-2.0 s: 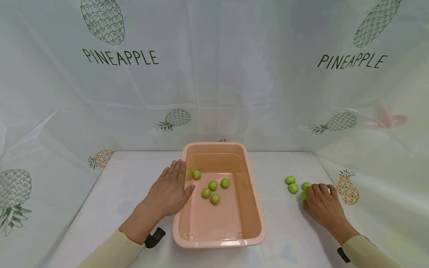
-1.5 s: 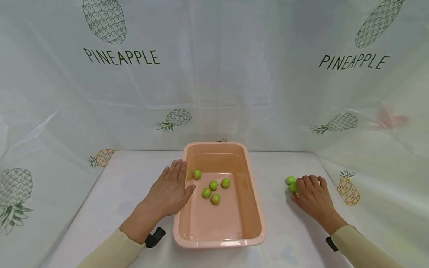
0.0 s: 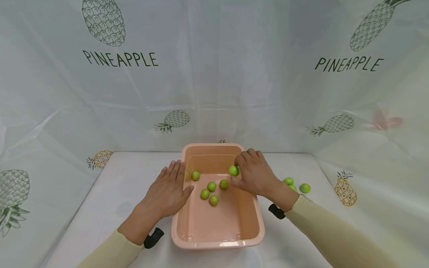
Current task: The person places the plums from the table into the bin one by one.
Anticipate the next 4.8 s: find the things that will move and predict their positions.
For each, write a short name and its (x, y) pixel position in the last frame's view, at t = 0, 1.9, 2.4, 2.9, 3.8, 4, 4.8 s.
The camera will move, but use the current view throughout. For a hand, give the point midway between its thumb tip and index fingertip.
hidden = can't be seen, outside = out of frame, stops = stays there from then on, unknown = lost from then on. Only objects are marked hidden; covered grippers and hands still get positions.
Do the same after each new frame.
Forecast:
green plum: (234, 170) (224, 199) stops
green plum: (305, 188) (305, 188) (305, 188) (305, 188) (305, 188) (305, 188) (297, 173)
right hand: (238, 173) (230, 178) (245, 167) (288, 172) (311, 192) (312, 192) (303, 178)

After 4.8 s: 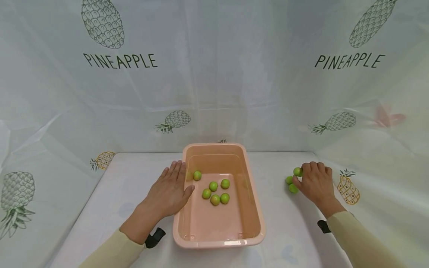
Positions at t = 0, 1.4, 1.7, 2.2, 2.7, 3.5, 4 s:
green plum: (298, 172) (246, 167) (224, 180) (210, 200) (207, 208) stops
right hand: (305, 177) (251, 170) (226, 184) (212, 201) (212, 200) (242, 176) (283, 177)

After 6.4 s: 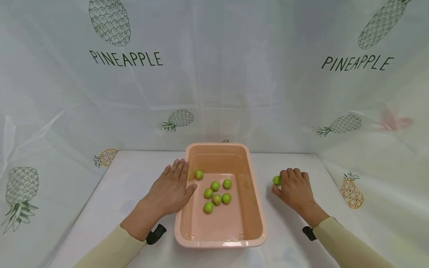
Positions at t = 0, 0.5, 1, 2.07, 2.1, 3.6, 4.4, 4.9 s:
green plum: (277, 181) (270, 177) (267, 168) (223, 177) (223, 177) (215, 174) stops
right hand: (283, 185) (277, 181) (275, 171) (225, 181) (224, 181) (242, 167) (299, 181) (299, 183)

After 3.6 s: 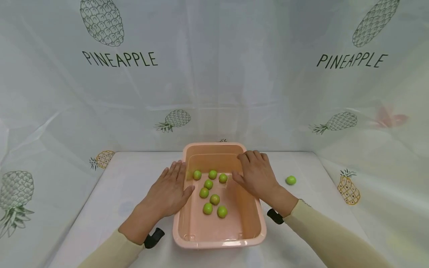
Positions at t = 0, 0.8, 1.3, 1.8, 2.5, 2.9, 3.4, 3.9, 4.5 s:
green plum: (291, 180) (291, 180) (290, 180) (284, 170) (237, 166) (228, 173) (223, 193) stops
right hand: (239, 166) (297, 179) (297, 181) (291, 170) (242, 168) (231, 178) (238, 173) (247, 180) (249, 173)

